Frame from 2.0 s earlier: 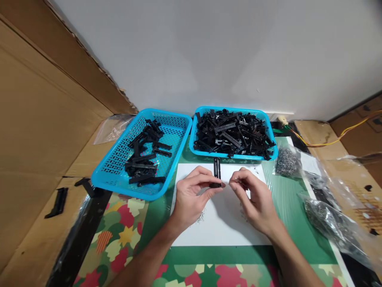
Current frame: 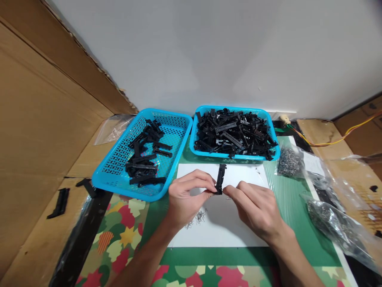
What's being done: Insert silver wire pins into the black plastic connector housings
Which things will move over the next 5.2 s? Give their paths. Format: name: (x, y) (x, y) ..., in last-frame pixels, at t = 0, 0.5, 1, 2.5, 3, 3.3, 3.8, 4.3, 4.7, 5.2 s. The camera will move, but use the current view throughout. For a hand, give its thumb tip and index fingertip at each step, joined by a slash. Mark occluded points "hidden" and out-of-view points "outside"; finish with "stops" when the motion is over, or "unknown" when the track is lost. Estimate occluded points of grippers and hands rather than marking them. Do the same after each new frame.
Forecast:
black plastic connector housing: (220, 179) (222, 184) (228, 187) (217, 173) (224, 180) (221, 184) (221, 185) (224, 176) (221, 179) (225, 182)
left hand: (216, 187)/(218, 193) (216, 189)/(216, 197) (230, 209)/(217, 194) (214, 178)/(215, 171) (221, 182)/(222, 184) (221, 183)/(225, 187) (220, 183)/(224, 191) (220, 186)/(223, 184) (220, 188)/(217, 190) (218, 192)/(222, 192)
right hand: (237, 191)/(225, 194) (231, 192)/(223, 197) (230, 203)/(225, 202) (232, 184)/(229, 186) (233, 179)/(232, 181) (229, 182)/(227, 186) (227, 186)/(223, 187) (230, 186)/(227, 189) (231, 194)/(227, 198) (232, 199)/(230, 207)

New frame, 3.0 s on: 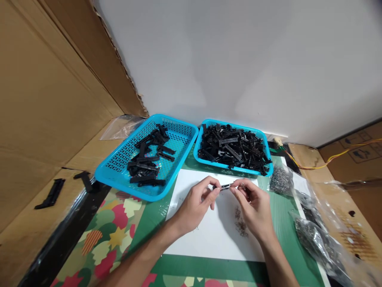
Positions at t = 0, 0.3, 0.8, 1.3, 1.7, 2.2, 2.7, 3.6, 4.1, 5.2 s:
black plastic connector housing: (224, 187) (221, 190) (221, 191) (224, 184) (221, 185) (225, 189) (227, 192) (223, 186) (226, 194) (221, 197)
left hand: (221, 189)/(221, 191) (221, 189)/(223, 194) (220, 189)/(223, 197) (220, 192)/(222, 191) (220, 194)/(217, 195) (217, 198)/(221, 198) (217, 201)/(222, 203) (220, 197)/(219, 192) (223, 200)/(224, 194) (222, 199)/(224, 204)
right hand: (232, 187)/(231, 189) (228, 190)/(226, 193) (226, 193)/(222, 194) (229, 194)/(226, 196) (230, 201)/(226, 203) (230, 206)/(228, 213) (228, 211)/(232, 220) (233, 200)/(227, 196) (238, 187)/(238, 189) (224, 193)/(223, 199)

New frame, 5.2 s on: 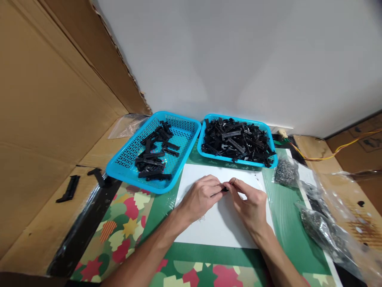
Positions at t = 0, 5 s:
black plastic connector housing: (225, 188) (240, 188)
right hand: (228, 185)/(227, 191) (248, 198)/(248, 199)

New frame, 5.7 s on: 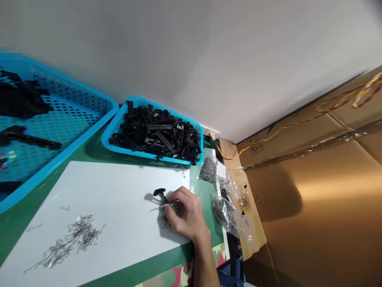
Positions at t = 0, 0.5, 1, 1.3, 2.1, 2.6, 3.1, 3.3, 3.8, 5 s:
black plastic connector housing: (163, 198) (169, 199) (166, 202) (166, 202) (177, 191) (194, 188) (194, 188) (197, 186) (190, 185) (139, 179)
thin silver metal rod: (164, 206) (173, 207) (170, 210) (171, 209) hidden hidden hidden hidden hidden hidden
right hand: (167, 207)/(166, 207) (172, 208)/(171, 211) (170, 211)/(169, 214) (169, 211)/(168, 214) (181, 200)/(178, 202) (196, 195)/(193, 196) (203, 195)/(201, 189) (206, 194)/(204, 188) (200, 193)/(197, 188) (161, 209)/(161, 208)

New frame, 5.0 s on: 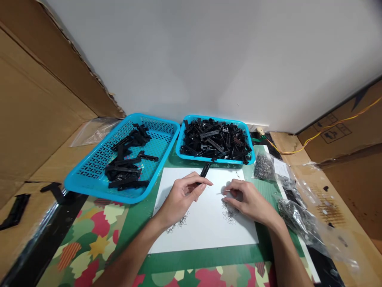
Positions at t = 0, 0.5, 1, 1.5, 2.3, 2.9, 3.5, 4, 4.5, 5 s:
black plastic connector housing: (204, 172) (206, 175) (206, 177) (205, 175) (204, 175) (212, 183) (211, 179) (213, 192) stops
left hand: (207, 185)/(214, 184) (209, 189)/(216, 189) (209, 190)/(216, 190) (208, 188)/(214, 189) (208, 187)/(214, 188) (213, 197)/(216, 203) (210, 195)/(217, 188) (214, 200)/(218, 192) (212, 196)/(216, 192) (210, 195)/(214, 190)
right hand: (224, 198)/(224, 197) (226, 191)/(225, 195) (227, 192)/(226, 195) (228, 187)/(226, 189) (224, 182)/(225, 185) (215, 194)/(216, 196) (221, 184)/(221, 188) (221, 186)/(222, 190) (218, 184)/(220, 190) (218, 186)/(219, 192)

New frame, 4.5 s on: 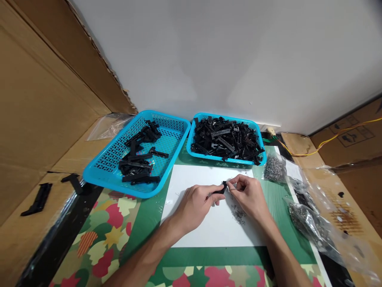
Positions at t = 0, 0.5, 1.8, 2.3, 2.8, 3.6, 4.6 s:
black plastic connector housing: (222, 189) (222, 188) (223, 189) (191, 174) (198, 175) (209, 177) (213, 175)
left hand: (222, 194)/(226, 190) (220, 192)/(224, 188) (217, 193)/(226, 189) (208, 170)/(212, 168) (200, 168)/(207, 170) (206, 178)/(210, 186) (214, 182)/(215, 190)
right hand: (228, 182)/(229, 188) (227, 183)/(229, 190) (231, 178)/(231, 182) (233, 177)/(227, 176) (199, 214)/(195, 215) (203, 207)/(200, 214) (220, 191)/(213, 189)

